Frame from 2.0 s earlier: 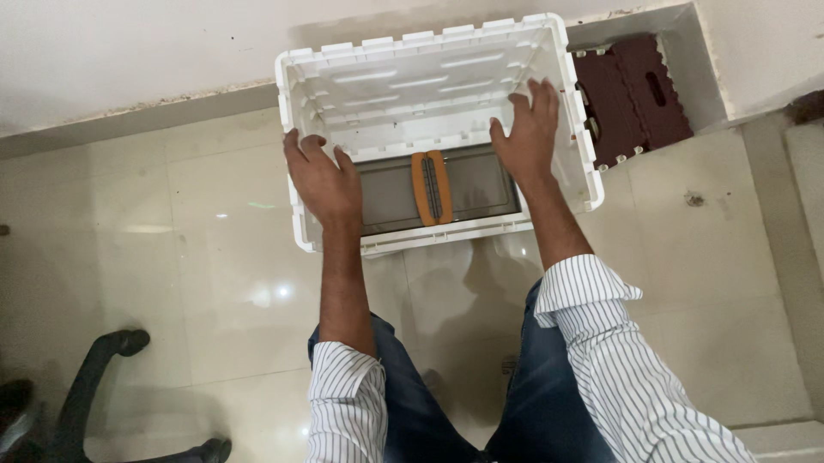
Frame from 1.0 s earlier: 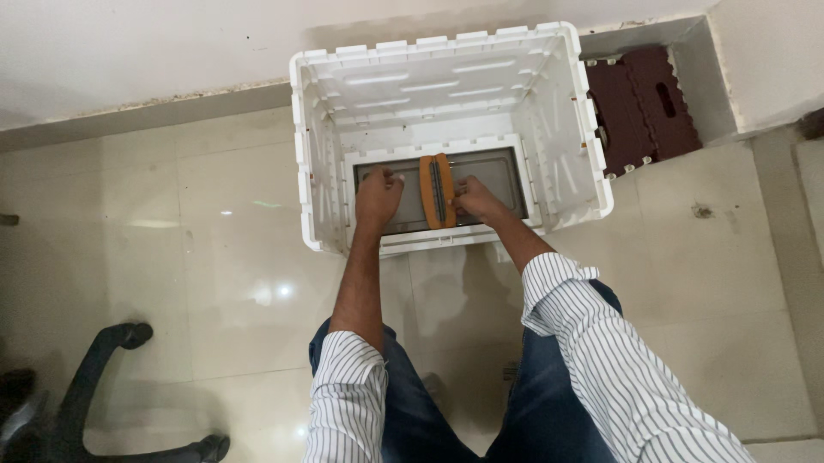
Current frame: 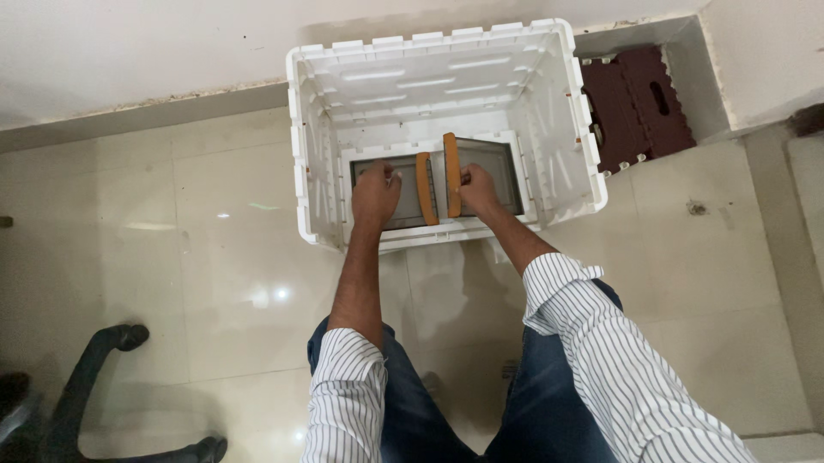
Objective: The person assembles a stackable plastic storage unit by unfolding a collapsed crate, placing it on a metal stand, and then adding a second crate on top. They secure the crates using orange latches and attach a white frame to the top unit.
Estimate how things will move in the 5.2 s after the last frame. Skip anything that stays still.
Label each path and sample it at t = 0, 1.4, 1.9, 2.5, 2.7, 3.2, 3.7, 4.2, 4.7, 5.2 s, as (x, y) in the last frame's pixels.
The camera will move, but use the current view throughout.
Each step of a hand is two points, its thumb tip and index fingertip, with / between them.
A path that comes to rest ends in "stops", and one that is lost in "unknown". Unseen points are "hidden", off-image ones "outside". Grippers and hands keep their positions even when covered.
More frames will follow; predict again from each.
white collapsible crate with orange-handled doors: (442, 139) (428, 122) (427, 125) (428, 124) (422, 122) (410, 111) (427, 106) (445, 110) stops
left hand: (398, 174)/(390, 169) (388, 165)/(386, 159) (375, 163)/(376, 153) (371, 174)/(355, 133) (369, 174)/(354, 140) (357, 184)/(348, 157) (358, 194)/(345, 168) (358, 202)/(351, 184) (326, 209)/(336, 188) (315, 210)/(335, 190)
right hand: (458, 188)/(458, 179) (439, 207)/(443, 194) (444, 208)/(442, 200) (443, 207)/(442, 200) (436, 208)/(438, 198) (456, 189)/(458, 179) (548, 183)/(560, 156) (568, 181)/(573, 164) (566, 175)/(568, 161) (565, 175)/(566, 161)

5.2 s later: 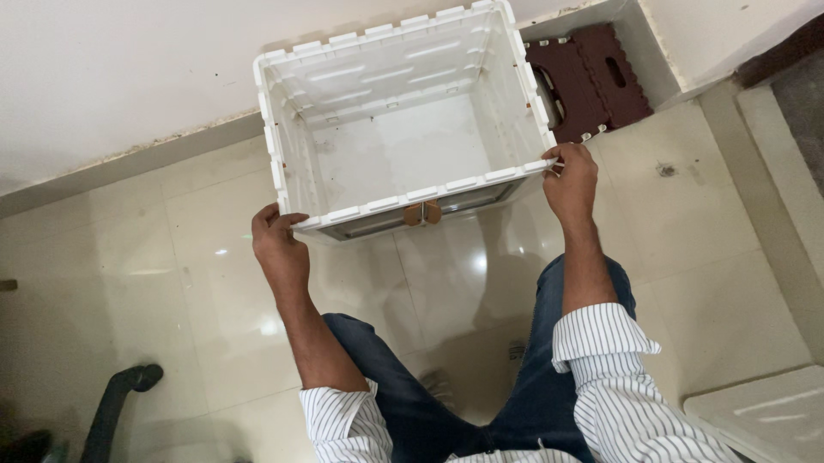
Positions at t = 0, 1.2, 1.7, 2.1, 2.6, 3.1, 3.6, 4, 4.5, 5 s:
white collapsible crate with orange-handled doors: (403, 122) (406, 131) (431, 144) (441, 147) (445, 152) (502, 191) (582, 261) (635, 302) (748, 389) (702, 267)
left hand: (285, 238)/(301, 216) (310, 229)/(282, 207) (331, 223)/(298, 206) (342, 232)/(320, 205) (342, 253)/(318, 221) (381, 287)/(355, 248) (421, 350)/(400, 297) (444, 390)/(420, 329) (503, 452)/(482, 377) (449, 351)/(426, 272)
right hand: (549, 171)/(547, 156) (536, 174)/(552, 156) (556, 199)/(562, 179) (563, 209)/(574, 187) (581, 228)/(595, 195) (628, 294)/(653, 257) (724, 400)/(761, 358) outside outside outside

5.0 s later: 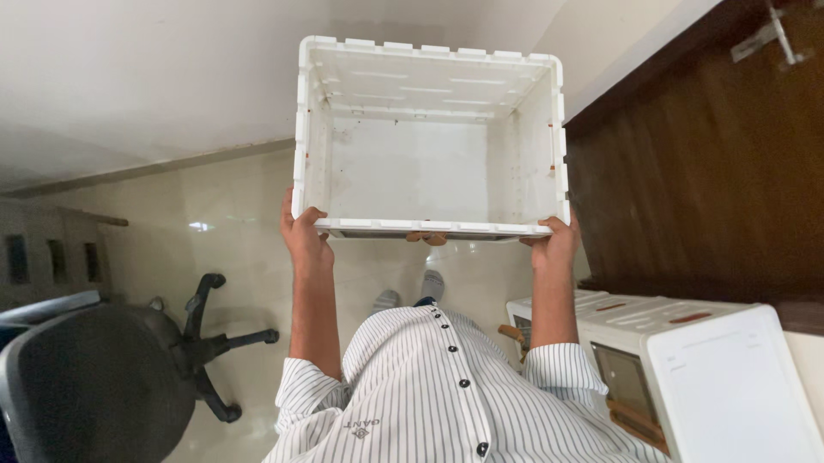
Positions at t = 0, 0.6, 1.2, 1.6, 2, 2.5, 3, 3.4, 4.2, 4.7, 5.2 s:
white collapsible crate with orange-handled doors: (430, 144) (360, 48) (447, 19) (509, 93) (578, 174) (648, 212) (664, 193) (660, 185) (666, 196) (666, 186) (665, 188)
left hand: (321, 217)/(300, 182) (246, 103)/(228, 72) (291, 37)/outside (351, 87)/(348, 42) (425, 137)/(431, 92) (498, 143)/(507, 101) (526, 110)/(534, 78) (528, 104)/(544, 73) (532, 113)/(551, 76) (536, 104)/(550, 68) (531, 109)/(542, 74)
right hand: (544, 223)/(558, 193) (475, 143)/(485, 123) (545, 173)/(568, 156) (582, 257)/(611, 240) (618, 332)/(645, 317) (654, 378)/(688, 370) (662, 357)/(686, 357) (664, 353)/(690, 353) (664, 366)/(692, 362) (669, 352)/(700, 351) (684, 350)/(716, 352)

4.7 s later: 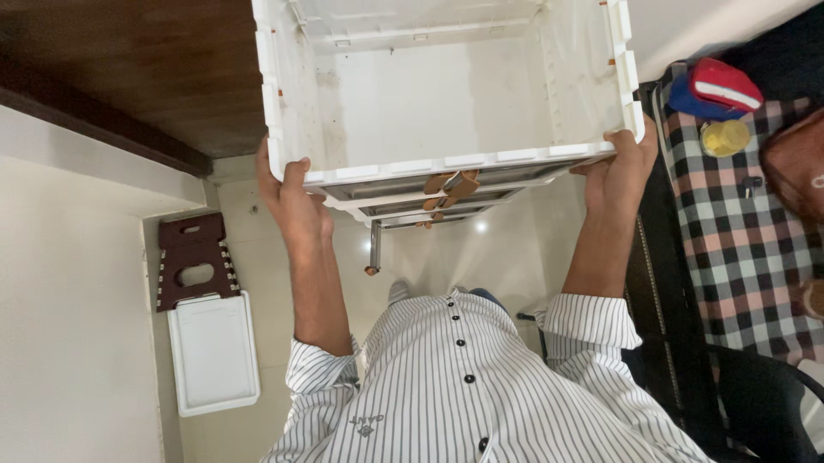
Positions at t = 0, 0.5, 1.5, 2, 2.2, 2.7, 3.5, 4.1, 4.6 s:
white collapsible crate with orange-handled doors: (445, 72) (447, 74) (453, 67) (454, 71) (454, 75) (439, 65) (427, 75) (429, 79) (433, 78)
left hand: (302, 160)/(272, 128) (306, 164)/(275, 136) (294, 176)/(282, 154) (412, 242)/(395, 217) (435, 250)/(423, 223) (439, 205)/(430, 192) (414, 201)/(419, 195) (414, 204)/(420, 195) (424, 206)/(419, 197)
right hand: (613, 138)/(623, 106) (617, 125)/(630, 94) (614, 145)/(625, 122) (531, 215)/(533, 197) (505, 234)/(504, 217) (472, 211)/(476, 209) (466, 197)/(462, 185) (464, 197)/(463, 187) (468, 201)/(467, 194)

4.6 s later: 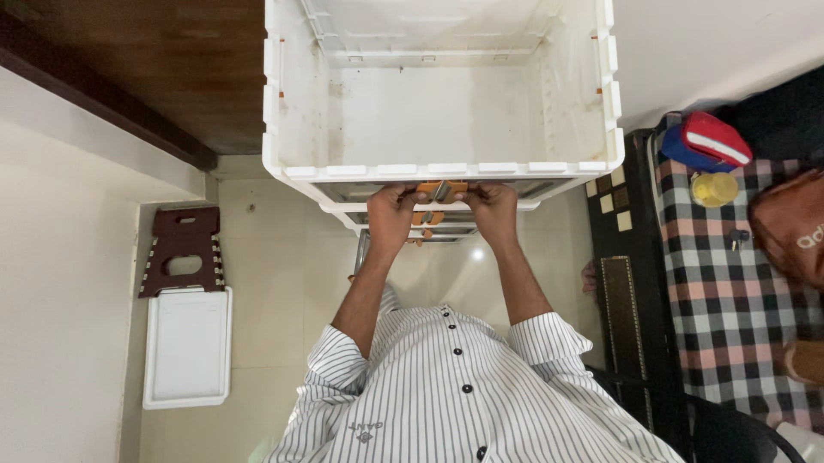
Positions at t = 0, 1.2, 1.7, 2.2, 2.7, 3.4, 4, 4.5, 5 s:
white collapsible crate with orange-handled doors: (440, 77) (426, 50) (434, 48) (443, 59) (450, 66) (464, 66) (472, 82) stops
left hand: (420, 192)/(416, 183) (280, 147)/(257, 129) (285, 145)/(265, 126) (301, 140)/(280, 115) (315, 131)/(278, 77) (313, 66)/(273, 24) (319, 102)/(276, 39) (311, 99)/(280, 36) (305, 98)/(276, 39)
right hand: (461, 194)/(460, 189) (583, 152)/(612, 136) (591, 153)/(613, 140) (573, 142)/(610, 128) (508, 112)/(519, 84) outside outside outside (365, 4)/outside

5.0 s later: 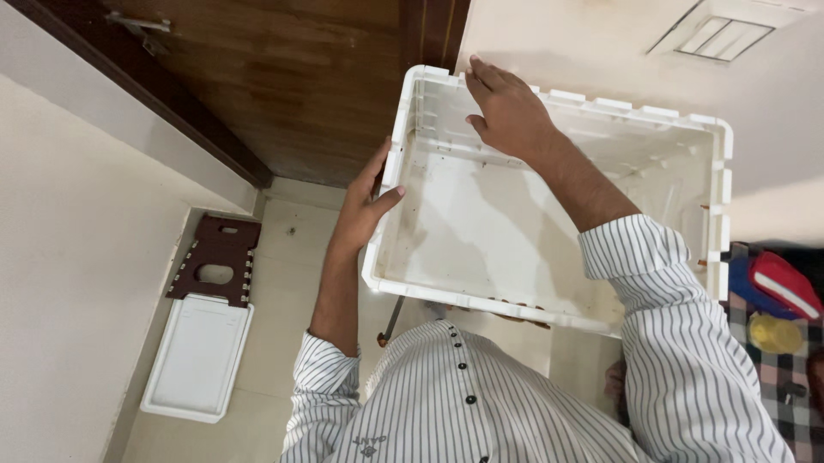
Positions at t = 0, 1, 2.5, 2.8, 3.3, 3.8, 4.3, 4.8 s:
white collapsible crate with orange-handled doors: (551, 206) (551, 178) (547, 204) (541, 201) (548, 221) stops
left hand: (403, 193)/(393, 139) (404, 224)/(390, 182) (583, 312)/(588, 293) (570, 304)/(579, 294) (580, 334)/(584, 297) (486, 357)/(464, 318) (356, 401)/(337, 362) outside/(242, 458)
right hand: (473, 120)/(472, 75) (508, 247)/(511, 204) (677, 349)/(709, 321) (671, 351)/(709, 322) (670, 363)/(713, 339) (622, 366)/(657, 339) (511, 369)/(501, 321) (401, 408)/(369, 355)

